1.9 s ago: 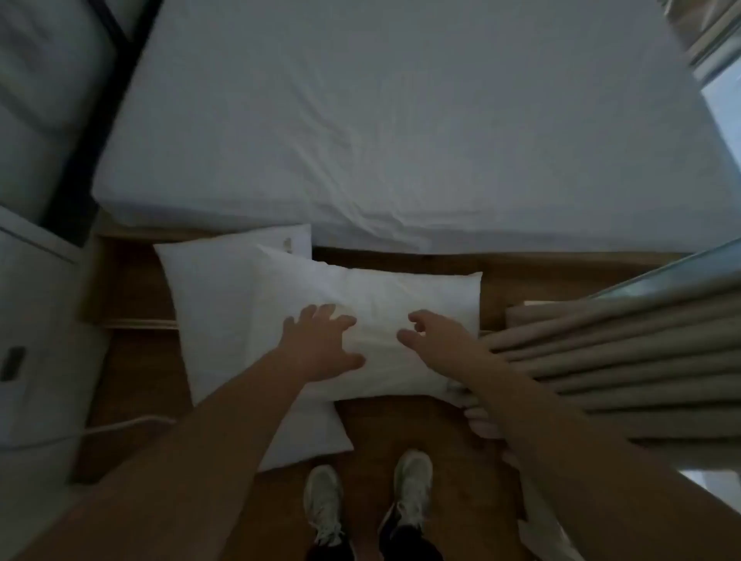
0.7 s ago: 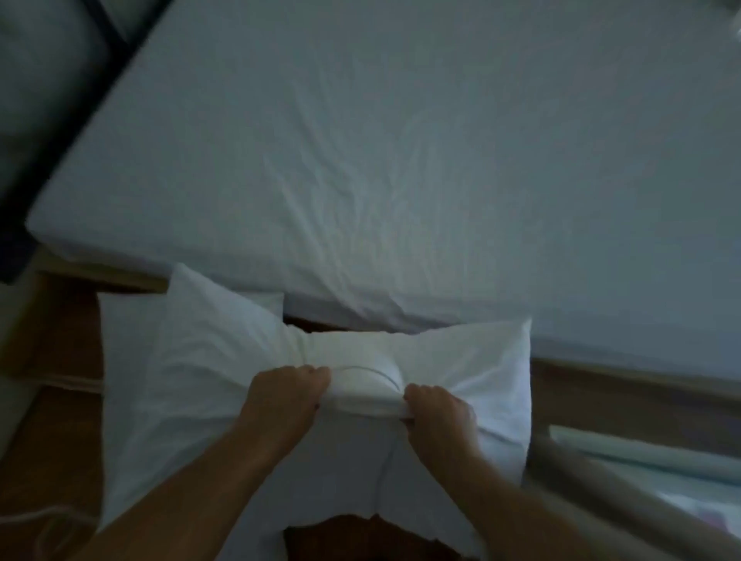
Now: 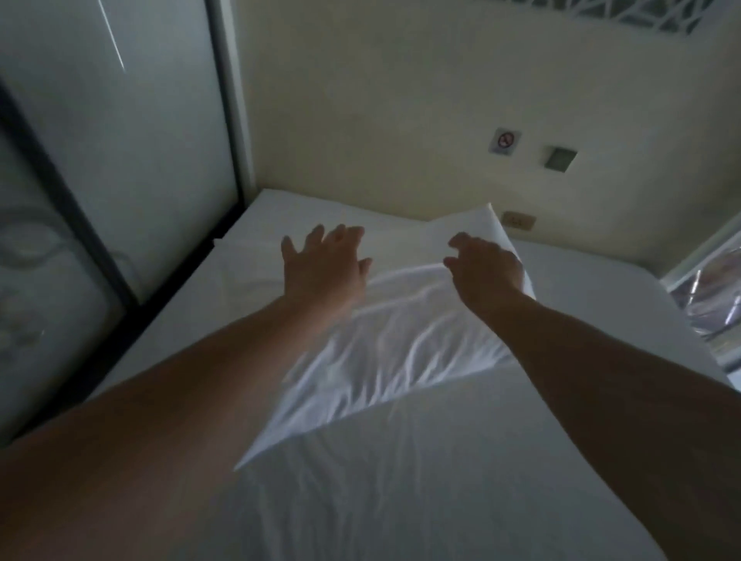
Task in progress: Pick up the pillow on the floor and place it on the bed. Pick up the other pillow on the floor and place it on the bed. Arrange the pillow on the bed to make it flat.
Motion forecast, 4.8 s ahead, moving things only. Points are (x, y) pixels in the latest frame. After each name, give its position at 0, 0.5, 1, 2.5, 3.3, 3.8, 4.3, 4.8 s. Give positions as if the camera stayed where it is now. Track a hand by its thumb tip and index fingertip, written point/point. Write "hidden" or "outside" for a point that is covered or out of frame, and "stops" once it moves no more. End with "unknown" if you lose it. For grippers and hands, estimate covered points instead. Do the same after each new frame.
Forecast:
white pillow: (376, 318) (373, 302) stops
white pillow: outside outside outside outside outside (167, 402) (217, 365) (217, 365)
left hand: (365, 257)/(357, 229) (341, 319)/(325, 291) (273, 431)/(248, 404) outside outside (147, 409)/(126, 398) (160, 404)/(142, 389) (191, 362)/(171, 345)
right hand: (446, 253)/(452, 245) (390, 320)/(391, 306) (313, 395)/(313, 373) outside outside (191, 362)/(188, 350) (196, 376)/(198, 357) (231, 336)/(233, 317)

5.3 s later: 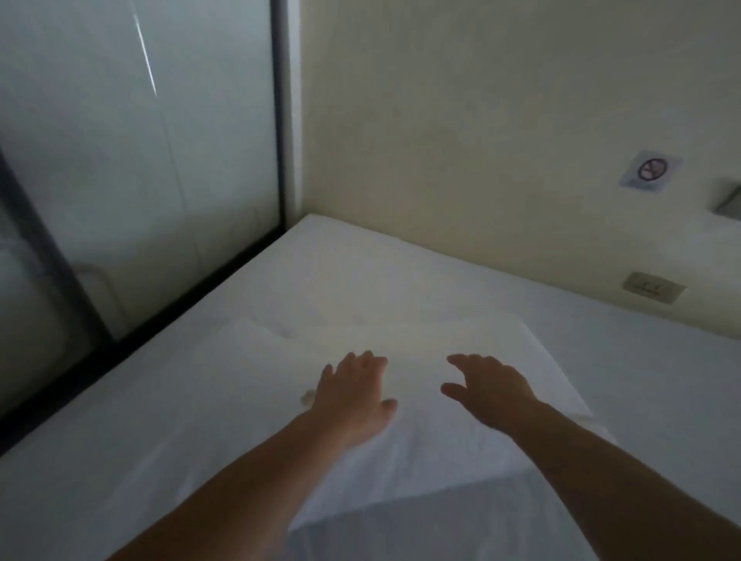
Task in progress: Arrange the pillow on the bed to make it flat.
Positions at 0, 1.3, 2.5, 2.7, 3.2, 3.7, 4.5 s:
white pillow: (434, 399) (418, 390) (344, 282) (344, 289) (344, 282) (322, 267) (322, 269)
left hand: (395, 395)/(383, 353) (409, 385)/(383, 367) (346, 288)/(298, 281) (346, 291)/(308, 290) (332, 271)/(321, 289) (313, 251)/(288, 253) (305, 246)/(292, 252)
right hand: (442, 382)/(447, 354) (424, 355)/(432, 358) (349, 248)/(353, 239) (346, 258)/(343, 248) (341, 248)/(355, 257) (320, 222)/(325, 225) (329, 242)/(324, 238)

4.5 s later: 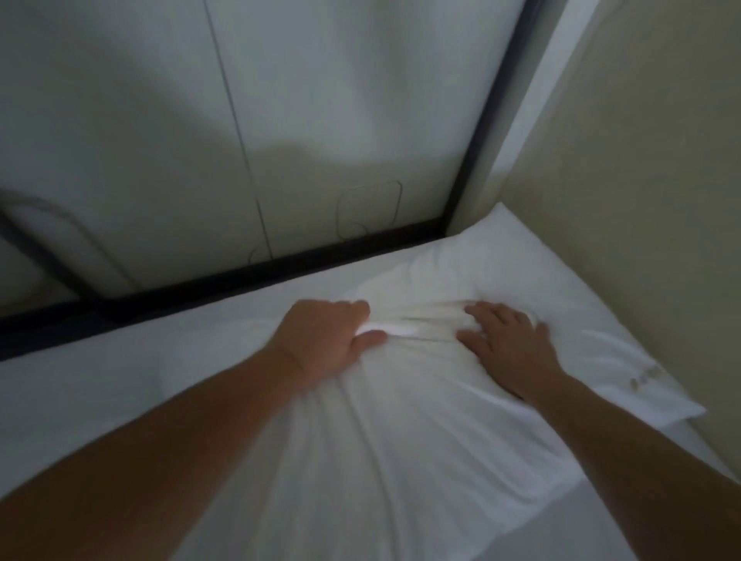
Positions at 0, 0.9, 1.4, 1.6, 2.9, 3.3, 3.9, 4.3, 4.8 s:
white pillow: (411, 382) (401, 390) (387, 392) (385, 400) (394, 394) (373, 391) (382, 388) (372, 395) (364, 410)
left hand: (387, 335)/(358, 326) (303, 372)/(299, 376) (295, 361)/(238, 329) (263, 372)/(207, 353) (324, 396)/(302, 410) (301, 377)/(275, 385) (355, 374)/(322, 373) (359, 347)/(342, 306) (299, 375)/(281, 324)
right hand: (464, 331)/(468, 309) (462, 345)/(474, 309) (462, 364)/(476, 329) (456, 361)/(471, 326) (514, 342)/(519, 344) (552, 322)/(553, 325) (470, 326)/(489, 338) (395, 340)/(399, 306) (435, 344)/(442, 302)

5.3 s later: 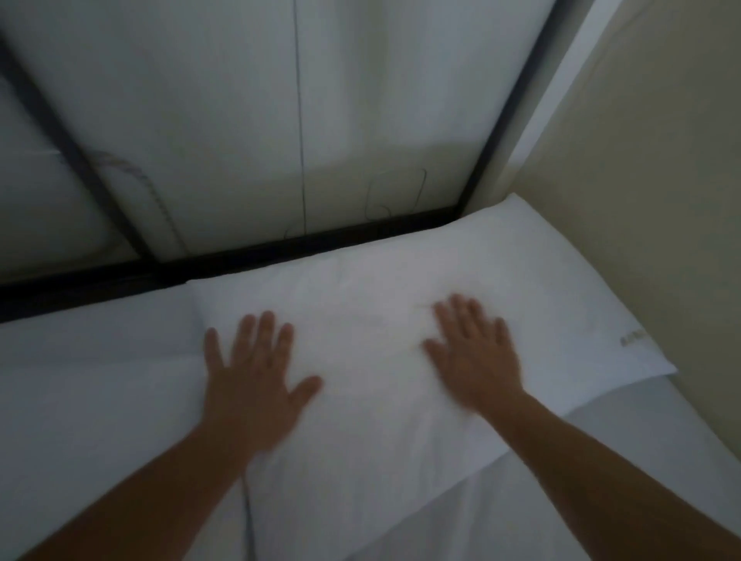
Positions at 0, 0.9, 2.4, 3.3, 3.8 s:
white pillow: (87, 440) (87, 440) outside outside outside
left hand: (316, 372)/(284, 318) (98, 438)/(101, 368) outside outside outside
right hand: (434, 338)/(445, 301) outside/(134, 506) outside outside outside

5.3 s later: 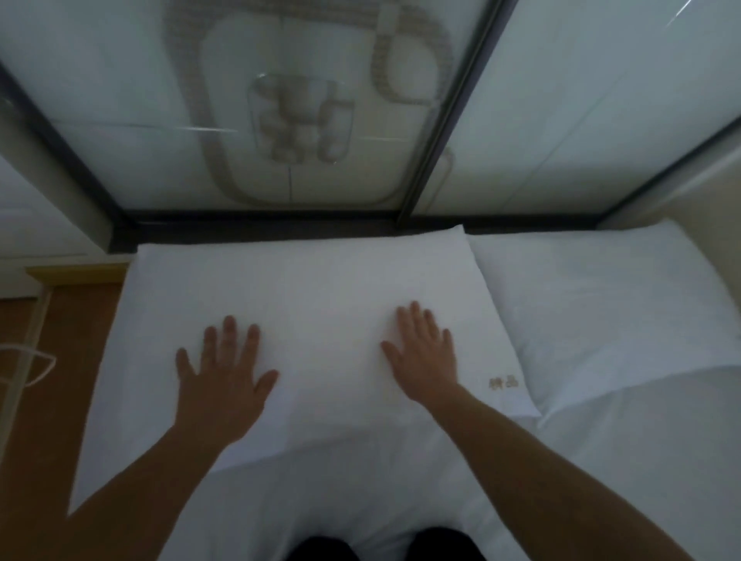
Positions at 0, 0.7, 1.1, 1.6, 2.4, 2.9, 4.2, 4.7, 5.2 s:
left hand: (272, 365)/(246, 326) (329, 314)/(302, 289) (327, 315)/(298, 300) (327, 316)/(301, 291) (286, 417)/(262, 373) (313, 370)/(286, 333) outside (359, 478)/(340, 413) (311, 414)/(308, 394)
right hand: (388, 340)/(405, 307) (404, 313)/(417, 286) (399, 315)/(411, 292) (353, 304)/(362, 276) (345, 362)/(353, 325) (426, 336)/(444, 310) (637, 548)/(644, 492) (434, 465)/(442, 409) (403, 395)/(398, 375)

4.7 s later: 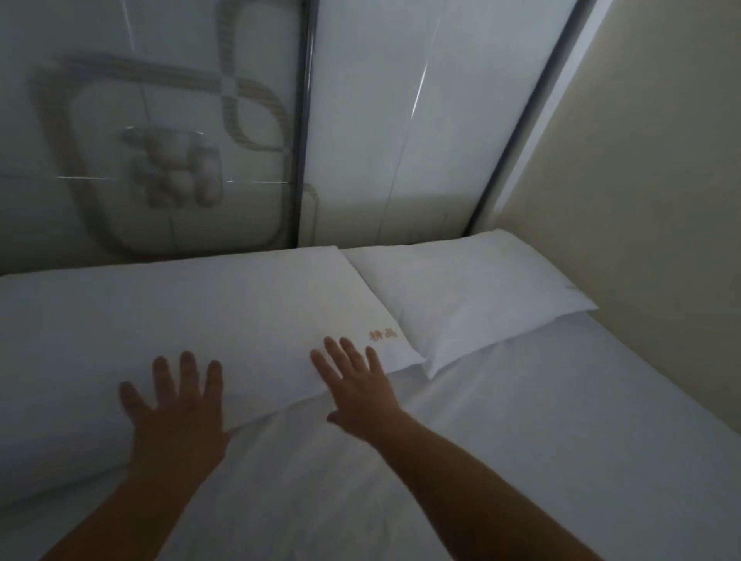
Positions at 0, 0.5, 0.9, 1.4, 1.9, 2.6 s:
white pillow: (191, 347) (187, 343) (179, 356) (175, 363) stops
left hand: (238, 441)/(209, 369) (179, 389)/(181, 381) (164, 413)/(167, 409) (207, 464)/(185, 371) (106, 448)/(91, 370) (200, 385)/(176, 341)
right hand: (327, 421)/(318, 349) (290, 368)/(284, 352) (291, 374)/(286, 364) (272, 437)/(267, 358) (287, 381)/(286, 324) (258, 344)/(272, 309)

